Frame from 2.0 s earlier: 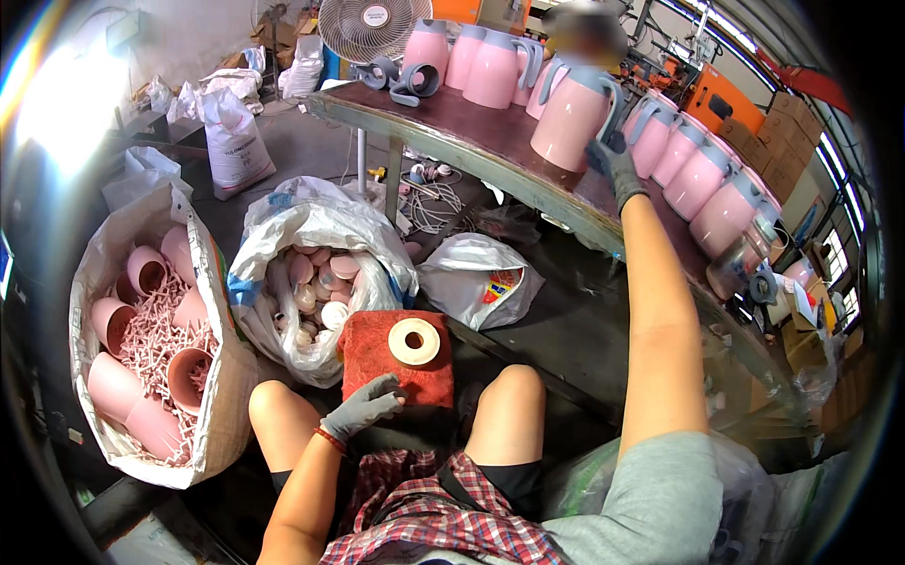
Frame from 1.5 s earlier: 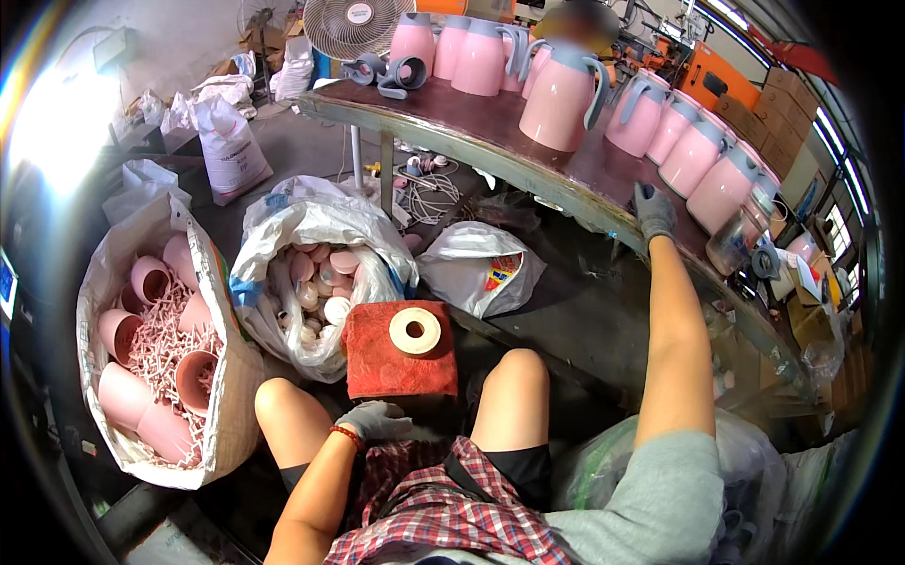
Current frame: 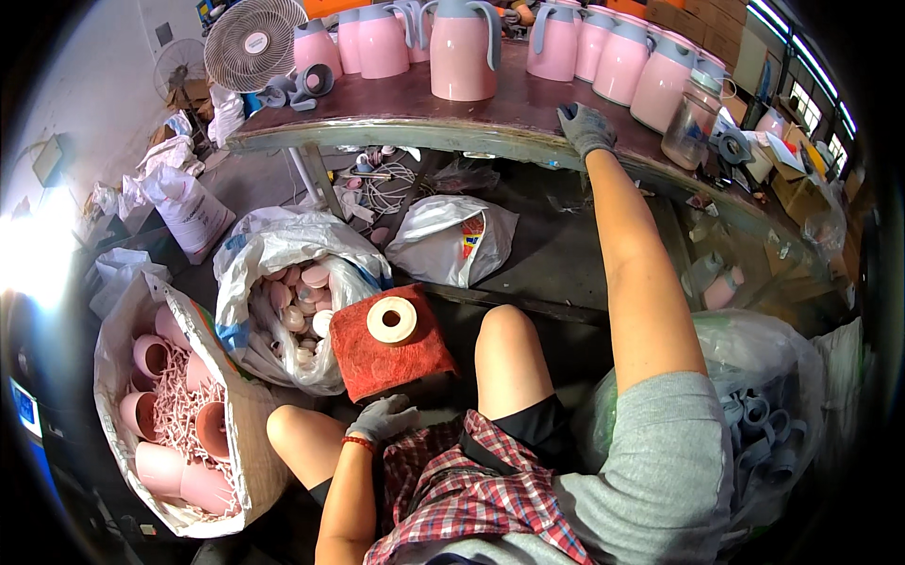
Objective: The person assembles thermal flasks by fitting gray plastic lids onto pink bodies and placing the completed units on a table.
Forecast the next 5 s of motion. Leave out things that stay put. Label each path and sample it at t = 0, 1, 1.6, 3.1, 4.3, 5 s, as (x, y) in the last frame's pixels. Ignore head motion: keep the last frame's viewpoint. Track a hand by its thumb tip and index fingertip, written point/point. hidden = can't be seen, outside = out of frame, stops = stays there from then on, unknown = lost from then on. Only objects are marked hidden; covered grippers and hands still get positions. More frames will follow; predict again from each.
pink flask body: hidden hidden hidden outside (355, 539) (297, 539)
pink plastic sprue: hidden hidden hidden outside (358, 538) (315, 302)
left hand: (417, 414)/(407, 407) (418, 414)/(408, 404) (293, 408)/(291, 391) outside (318, 461)/(302, 450) outside

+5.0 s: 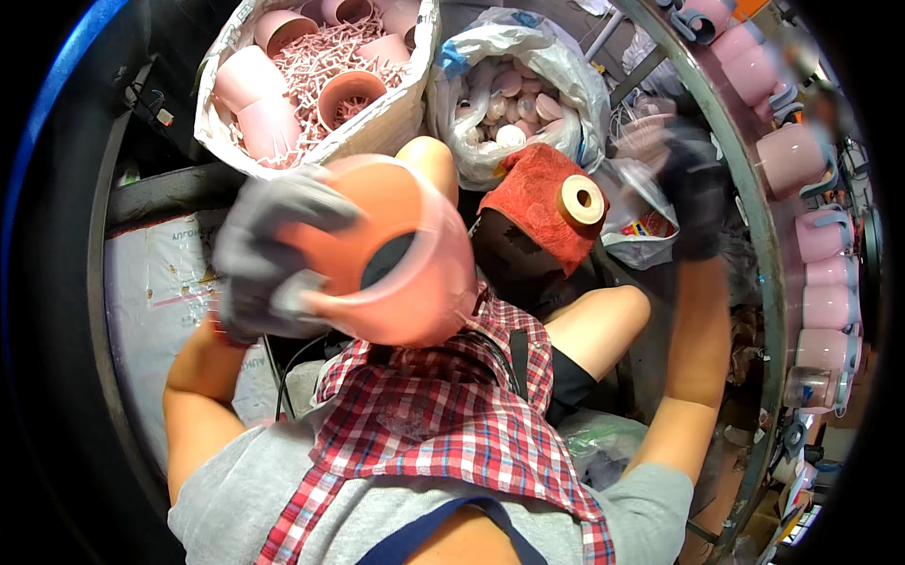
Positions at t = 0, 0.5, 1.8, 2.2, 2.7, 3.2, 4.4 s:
pink flask body: (385, 251) (471, 285) (476, 294) (459, 287) (528, 303) (490, 319) (500, 243)
gray lid with handle: hidden hidden (610, 500) (629, 495) (676, 327) (543, 276) (499, 170)
left hand: (353, 337)/(313, 290) (451, 216)/(445, 239) (472, 164)/(522, 203) (433, 155)/(487, 185) (478, 326)/(545, 214) (470, 337)/(509, 224) (497, 201)/(487, 120)
right hand: (651, 172)/(642, 170) (588, 133)/(600, 84) (604, 517)/(611, 527) (627, 497)/(639, 518) (683, 379)/(701, 336) (549, 316)/(562, 242) (582, 188)/(613, 164)

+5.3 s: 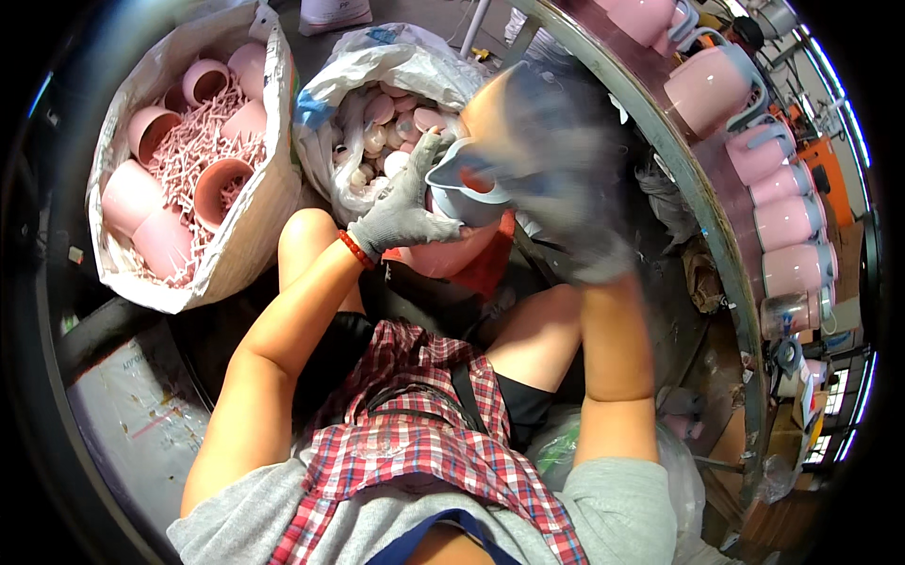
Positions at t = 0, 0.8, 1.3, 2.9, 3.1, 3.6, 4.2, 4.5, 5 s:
pink flask body: (443, 249) (421, 265) (477, 271) hidden hidden hidden hidden hidden hidden
gray lid with handle: (467, 189) (421, 158) (504, 161) hidden hidden hidden hidden hidden hidden
cream ring-shaped tool: (495, 107) hidden hidden (491, 228) stops
clear plastic bag of gray lids: (643, 473) (643, 473) (643, 473) (643, 473) (643, 473) (612, 506) (595, 503) stops
gray lid with handle: hidden hidden hidden hidden outside (541, 545) (563, 536) (633, 522) (648, 492)
left hand: (462, 236)/(434, 134) (395, 243)/(393, 175) (417, 234)/(457, 183) (440, 293)/(452, 286) (438, 297)/(451, 291) (420, 302)/(433, 295) (417, 311)/(431, 301) (409, 303)/(424, 296) (412, 306)/(425, 295)
right hand: (490, 154)/(522, 77) (484, 197)/(505, 177) (581, 231)/(571, 205) (568, 451)/(602, 435) (520, 498)/(556, 487) (514, 547)/(546, 520) (558, 545)/(576, 513) (646, 523)/(652, 504) (612, 531)/(649, 516)

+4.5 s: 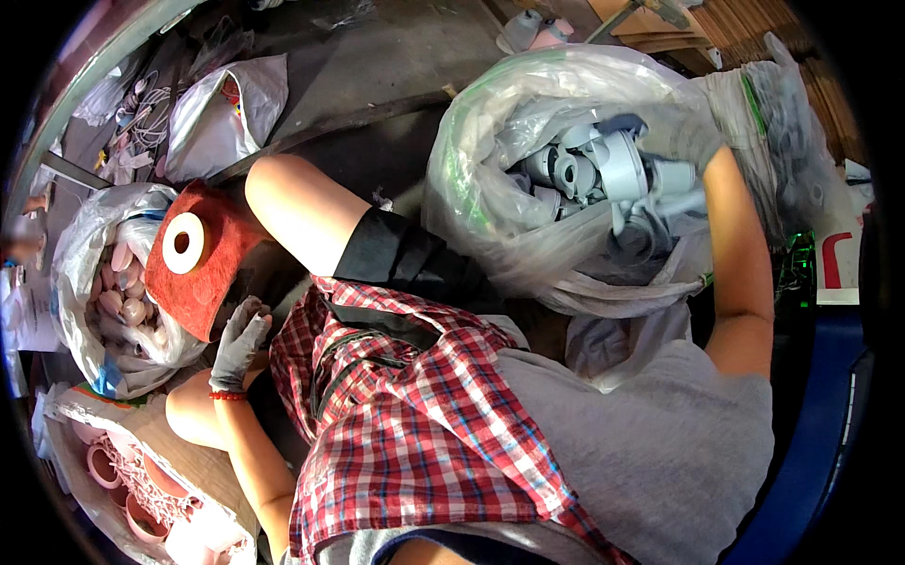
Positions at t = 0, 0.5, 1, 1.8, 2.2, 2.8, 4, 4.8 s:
gray lid with handle: (619, 164) (560, 122) stops
left hand: (262, 323)/(260, 303) (265, 321)/(260, 301) (267, 320)/(260, 302) (269, 326)/(261, 309) (268, 320)/(258, 301) (270, 322)/(257, 303) (267, 340)/(265, 333) (269, 332)/(262, 324)
right hand: (633, 146)/(613, 125) (624, 181)/(633, 129) (640, 227)/(665, 192) (608, 191)/(618, 176) (585, 148)/(596, 141) (607, 238)/(606, 208) (531, 350)/(533, 338) (459, 289)/(448, 264)

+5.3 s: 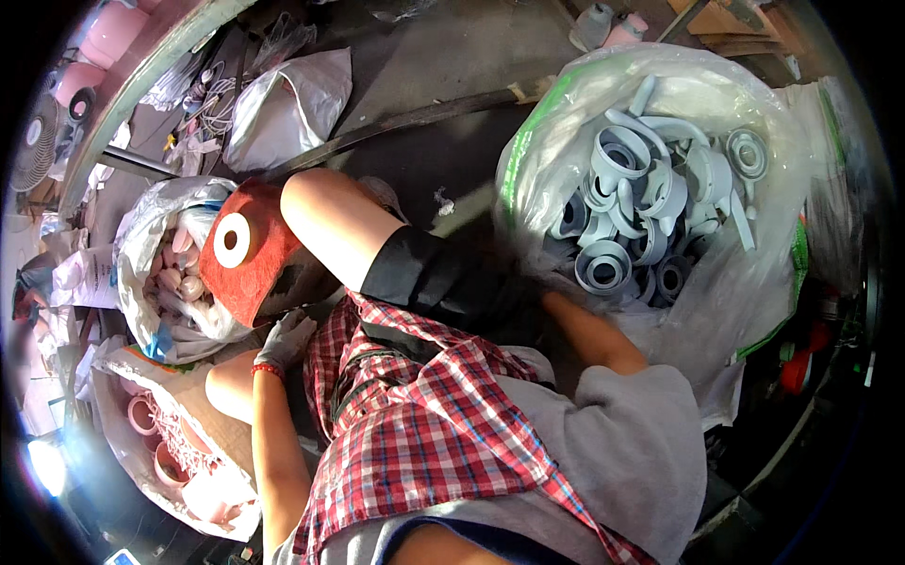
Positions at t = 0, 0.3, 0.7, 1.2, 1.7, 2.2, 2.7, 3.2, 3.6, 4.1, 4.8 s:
clear plastic bag of gray lids: (653, 198) (645, 208) (641, 194) (638, 195) (586, 169) (632, 210) (641, 224) (550, 227) stops
pink flask body: hidden hidden hidden hidden hidden hidden hidden hidden (319, 558) (354, 526) (223, 547)
pink plastic sprue: hidden hidden hidden hidden hidden hidden hidden hidden (313, 559) (343, 527) (219, 546)
left hand: (312, 327)/(313, 319) (317, 327)/(313, 317) (318, 325)/(313, 318) (319, 351)/(311, 342) (325, 328)/(314, 313) (318, 326)/(307, 311) (319, 322)/(307, 307) (314, 326)/(300, 303) (246, 438)/(217, 446) (340, 535)/(335, 544) (237, 534)/(201, 513)
right hand: (497, 275)/(495, 257) (528, 285)/(527, 267) (507, 115)/(537, 91) (479, 142)/(508, 119) (504, 273)/(507, 250) (504, 288)/(507, 275) (538, 377)/(538, 363) (577, 321)/(586, 303) (309, 292)/(303, 286) (305, 371)/(293, 367) (262, 517)/(234, 478)

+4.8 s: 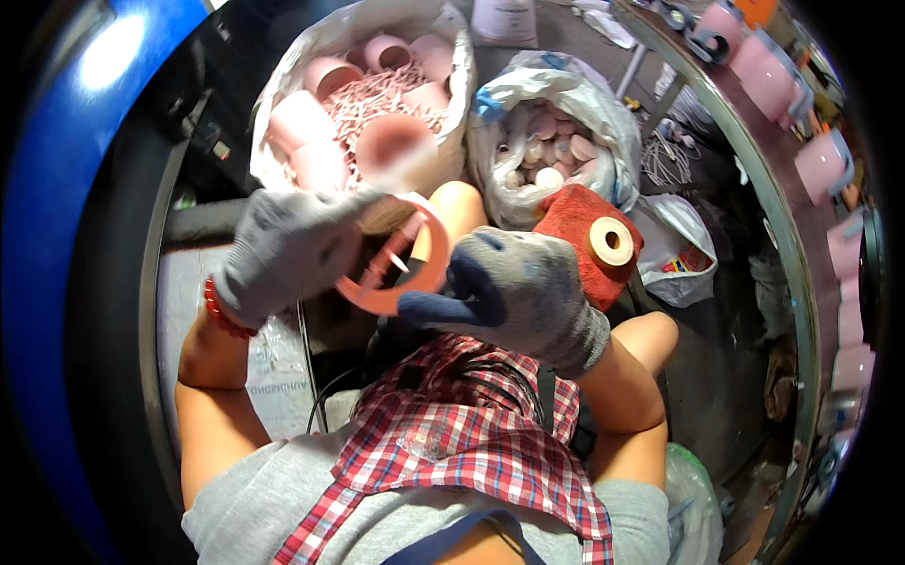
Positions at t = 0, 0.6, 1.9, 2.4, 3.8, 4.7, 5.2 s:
pink flask body: (392, 257) (409, 211) (555, 358) (536, 326) (536, 373) (544, 357) (543, 353)
gray lid with handle: hidden hidden hidden (640, 564) (589, 323) (576, 313) (572, 305)
left hand: (345, 229)/(386, 182) (328, 170)/(357, 141) (503, 245)/(543, 251) (461, 251)/(519, 250) (497, 369)/(564, 300) (533, 338)/(585, 256) (542, 333)/(574, 255)
right hand: (414, 309)/(476, 284) (856, 322)/(834, 286) (659, 536)/(667, 545) (664, 555)/(667, 558) (668, 381)/(655, 333) (654, 356)/(634, 322) (648, 341)/(632, 305)

